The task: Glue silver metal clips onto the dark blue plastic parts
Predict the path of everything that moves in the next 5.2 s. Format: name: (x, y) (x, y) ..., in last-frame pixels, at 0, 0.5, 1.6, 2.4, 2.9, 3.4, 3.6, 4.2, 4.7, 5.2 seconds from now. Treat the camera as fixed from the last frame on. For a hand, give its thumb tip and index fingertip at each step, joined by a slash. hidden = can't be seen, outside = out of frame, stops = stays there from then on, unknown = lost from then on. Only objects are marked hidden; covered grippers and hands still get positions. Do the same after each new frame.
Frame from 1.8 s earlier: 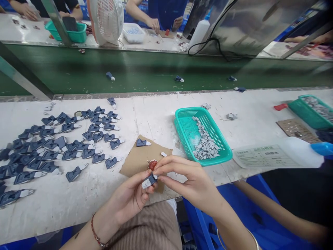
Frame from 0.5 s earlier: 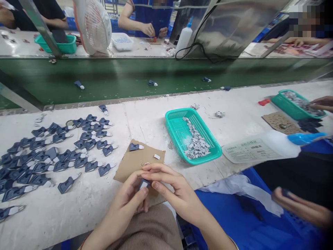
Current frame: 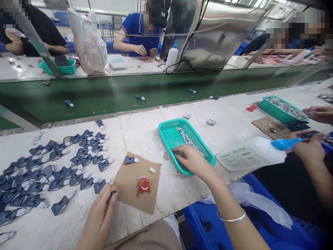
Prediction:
dark blue plastic part: (111, 196) (106, 184) hidden (105, 200) stops
dark blue plastic part: (69, 103) (69, 103) (77, 89) (123, 120) (111, 144) (107, 189) (105, 191) (118, 190) (127, 188) (131, 189)
dark blue plastic part: (140, 97) (140, 97) (140, 97) (129, 120) (130, 127) stops
small silver metal clip: hidden hidden hidden hidden (169, 147) (136, 183) (137, 184) (136, 184) (138, 181) (133, 190)
left hand: (116, 193)/(121, 195) (107, 193)/(118, 179) (85, 95)/(81, 91) (131, 124)/(130, 122) (115, 146)/(115, 140) (114, 191)/(115, 183) (114, 192)/(112, 184) (119, 189)/(118, 185) (127, 189)/(129, 183) (132, 193)/(134, 186)
right hand: (176, 153)/(171, 152) (178, 154)/(174, 154) (176, 142)/(169, 145) (175, 145)/(169, 143) (172, 147)/(169, 146) (141, 184)/(135, 185) (140, 184)/(134, 187) (138, 183)/(134, 189) (138, 181)/(139, 181) (135, 191)/(132, 190)

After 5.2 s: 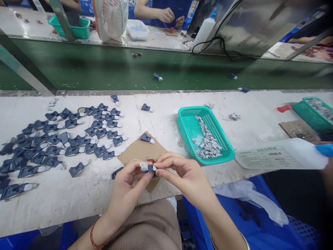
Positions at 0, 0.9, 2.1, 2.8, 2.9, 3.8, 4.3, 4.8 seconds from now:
dark blue plastic part: (149, 168) (145, 170) (112, 166) stops
dark blue plastic part: (157, 77) (157, 77) (157, 77) (129, 77) (135, 89) (136, 168) (136, 169) (139, 167)
small silver metal clip: hidden hidden (208, 150) (213, 148) (205, 151) (164, 163) (151, 164) (150, 162)
left hand: (152, 171)/(154, 166) (155, 174)/(150, 160) (123, 102)/(126, 100) (122, 75)/(131, 80) (125, 88)/(133, 92) (134, 170)/(136, 166) (136, 172)/(138, 168) (139, 171)/(139, 165)
right hand: (157, 170)/(154, 169) (162, 171)/(158, 170) (209, 149)/(207, 152) (219, 154)/(210, 149) (210, 158)/(202, 152) (169, 167)/(164, 163) (156, 165)/(150, 166) (156, 166)/(150, 167)

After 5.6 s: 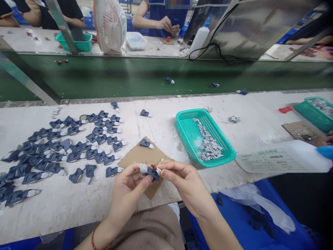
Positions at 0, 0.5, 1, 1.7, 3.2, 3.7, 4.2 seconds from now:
dark blue plastic part: (149, 172) (151, 174) (156, 176) (132, 130) (135, 126) (135, 126) hidden
dark blue plastic part: (170, 81) (170, 81) (170, 81) (170, 81) (133, 79) (156, 117) (160, 127)
small silver metal clip: (159, 171) (157, 175) (161, 178) hidden hidden hidden hidden
small silver metal clip: hidden hidden hidden hidden hidden (204, 143) (207, 135)
left hand: (152, 174)/(152, 168) (152, 178)/(153, 172) (159, 180)/(159, 166) (134, 132)/(133, 123) (135, 82)/(134, 77) (155, 126)/(159, 116) (127, 129)/(130, 132)
right hand: (160, 171)/(157, 168) (159, 175)/(155, 176) (162, 178)/(161, 174) (213, 147)/(203, 145) (202, 149)/(200, 154) (206, 141)/(202, 144) (213, 138)/(204, 137)

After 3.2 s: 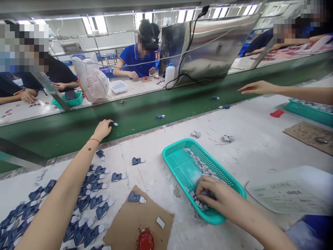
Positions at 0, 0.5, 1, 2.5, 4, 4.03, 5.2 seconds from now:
dark blue plastic part: (113, 124) (139, 160) (147, 168) stops
dark blue plastic part: (160, 117) (160, 117) (160, 117) (84, 230) outside outside (106, 226)
small silver metal clip: hidden (195, 184) (195, 175) (136, 247) outside outside (109, 231)
left hand: (117, 125)/(116, 121) (139, 171)/(143, 156) (109, 183)/(114, 183) (96, 216)/(101, 204) outside/(129, 247) outside/(128, 247) (113, 231)/(110, 215)
right hand: (198, 191)/(198, 199) (197, 183)/(195, 185) (202, 179)/(194, 177) outside outside outside (193, 195)/(184, 188)

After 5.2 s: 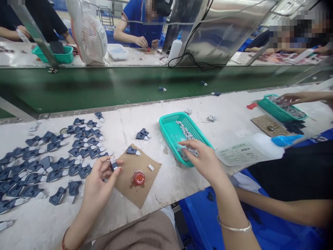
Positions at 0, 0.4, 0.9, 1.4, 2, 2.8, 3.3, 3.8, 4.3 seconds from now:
dark blue plastic part: (162, 89) (162, 89) (162, 89) (152, 87) (138, 97) (115, 180) (119, 182) (122, 182) (130, 181)
small silver metal clip: hidden hidden hidden hidden (181, 139) (138, 179) (137, 179) (137, 175) (136, 182)
left hand: (120, 166)/(114, 158) (119, 162)/(120, 157) (133, 117)/(131, 120) (153, 94)/(152, 88) (138, 105)/(136, 105) (122, 181)/(121, 174) (123, 184)/(123, 176) (127, 184)/(126, 177) (134, 183)/(133, 177)
right hand: (183, 148)/(176, 145) (182, 149)/(177, 152) (183, 142)/(178, 142) (182, 146)/(176, 145) (182, 140)/(178, 138) (141, 178)/(136, 182) (140, 177)/(137, 182) (141, 175)/(136, 179) (137, 183)/(136, 179)

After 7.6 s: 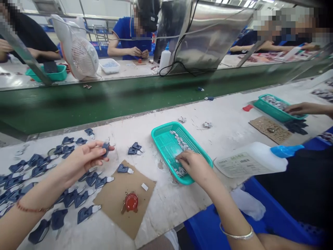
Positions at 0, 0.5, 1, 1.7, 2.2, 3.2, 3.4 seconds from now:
dark blue plastic part: (106, 149) (89, 214) (96, 218) (99, 219) (102, 217) (114, 216) (114, 216)
small silver metal clip: hidden (171, 159) (125, 201) (127, 204) (127, 204) (121, 215) (122, 216)
left hand: (109, 149)/(109, 146) (102, 211)/(107, 194) (106, 213)/(106, 208) (109, 214)/(107, 208) (112, 215)/(111, 207) (121, 216)/(122, 206) (121, 216)/(123, 199)
right hand: (182, 157)/(176, 160) (171, 160)/(169, 160) (130, 202)/(124, 205) (129, 202)/(125, 208) (129, 203)/(125, 209) (122, 219)/(120, 215) (122, 217)/(123, 213)

